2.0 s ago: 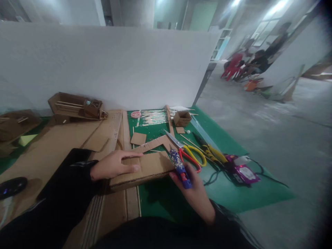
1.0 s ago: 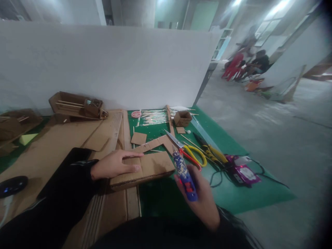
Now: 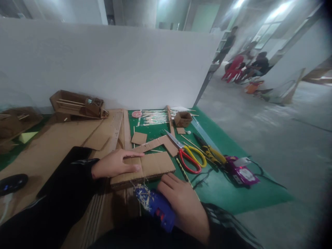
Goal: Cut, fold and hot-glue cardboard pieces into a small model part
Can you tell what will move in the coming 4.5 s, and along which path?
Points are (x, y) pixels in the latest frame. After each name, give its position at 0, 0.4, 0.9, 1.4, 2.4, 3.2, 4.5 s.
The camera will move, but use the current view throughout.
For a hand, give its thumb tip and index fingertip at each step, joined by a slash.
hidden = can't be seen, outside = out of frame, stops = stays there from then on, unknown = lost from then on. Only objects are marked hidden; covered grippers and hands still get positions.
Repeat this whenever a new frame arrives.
blue hot glue gun: (157, 206) (157, 206) (159, 205) (162, 205) (168, 202) (170, 201) (176, 198)
right hand: (152, 203)/(160, 199) (152, 199)/(161, 196) (156, 197)/(163, 195) (160, 196)/(168, 196) (166, 193)/(173, 195) (168, 191)/(174, 195) (173, 193)/(176, 191)

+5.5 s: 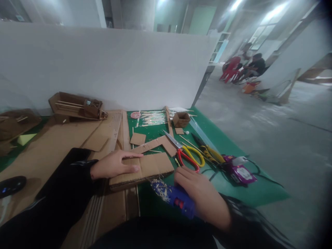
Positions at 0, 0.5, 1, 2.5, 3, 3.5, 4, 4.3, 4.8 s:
blue hot glue gun: (175, 197) (179, 196) (182, 195) (192, 194) (196, 192) (199, 196) (167, 211) (170, 208) (163, 205)
right hand: (174, 191)/(178, 191) (177, 190)/(182, 192) (181, 189)/(184, 191) (187, 189)/(191, 187) (191, 188)/(195, 189) (196, 195)/(196, 191) (164, 205)/(168, 204) (167, 206)/(169, 200) (160, 201)/(165, 197)

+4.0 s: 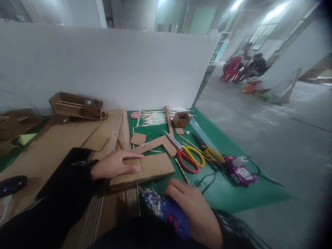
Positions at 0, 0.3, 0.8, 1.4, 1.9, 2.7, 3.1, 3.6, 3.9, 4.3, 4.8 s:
blue hot glue gun: (167, 211) (171, 208) (163, 205) (161, 204) (165, 204) (179, 201) (188, 200) (198, 198) (202, 197) (204, 196) (208, 196)
right hand: (164, 205)/(168, 204) (168, 205)/(169, 200) (160, 201)/(165, 197) (157, 197)/(164, 198) (163, 195)/(168, 198) (180, 193)/(181, 196) (185, 191)/(192, 196) (194, 193)/(198, 195) (197, 195)/(201, 194) (200, 192)/(205, 194) (202, 193)/(206, 194)

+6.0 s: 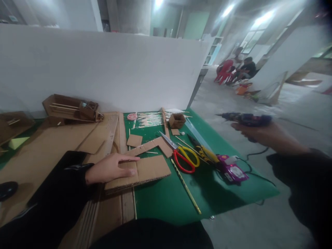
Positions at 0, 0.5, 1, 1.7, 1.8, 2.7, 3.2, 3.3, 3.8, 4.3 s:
blue hot glue gun: (249, 121) (231, 123) (212, 125) stops
left hand: (136, 172)/(140, 159) (136, 172)/(140, 159) (136, 173)/(140, 159) (136, 173)/(140, 159) (136, 172)/(140, 159) (135, 170)/(139, 156) (134, 168)/(137, 154) (134, 168)/(137, 154) (134, 162)/(136, 149) (134, 162)/(134, 148)

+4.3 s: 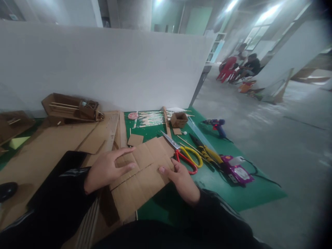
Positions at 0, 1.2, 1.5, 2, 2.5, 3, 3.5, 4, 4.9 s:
folded cardboard panel: (143, 175) (151, 164) (150, 164) (146, 167) (142, 173) (142, 173) (142, 175) (144, 167) (148, 186)
left hand: (135, 164)/(135, 148) (139, 165)/(134, 149) (139, 166)/(133, 150) (138, 161)/(135, 151) (137, 160)/(132, 148) (136, 161)/(132, 149) (136, 161)/(134, 155) (135, 160)/(131, 152) (136, 173)/(131, 174)
right hand: (160, 165)/(158, 157) (162, 152)/(168, 139) (160, 151)/(166, 139) (155, 155)/(161, 140) (150, 159)/(156, 143) (149, 159)/(157, 143) (150, 159)/(155, 144) (153, 161)/(156, 147) (156, 175)/(157, 175)

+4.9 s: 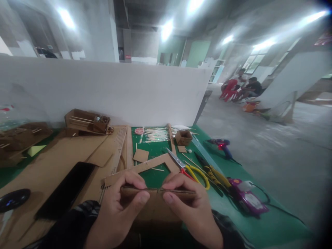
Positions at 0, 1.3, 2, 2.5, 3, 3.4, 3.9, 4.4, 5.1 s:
folded cardboard panel: (156, 203) (161, 184) (153, 175) (153, 177) (153, 183) (154, 184) (154, 184) stops
left hand: (145, 188)/(141, 190) (146, 185)/(144, 165) (142, 173)/(138, 162) (142, 174)/(138, 162) (143, 176)/(139, 162) (145, 177)/(143, 164) (145, 178)/(143, 164) (145, 179)/(144, 165) (146, 180)/(143, 167)
right hand: (164, 192)/(165, 192) (178, 162)/(178, 159) (161, 170)/(165, 157) (160, 170)/(163, 161) (161, 170)/(164, 161) (161, 172)/(163, 161) stops

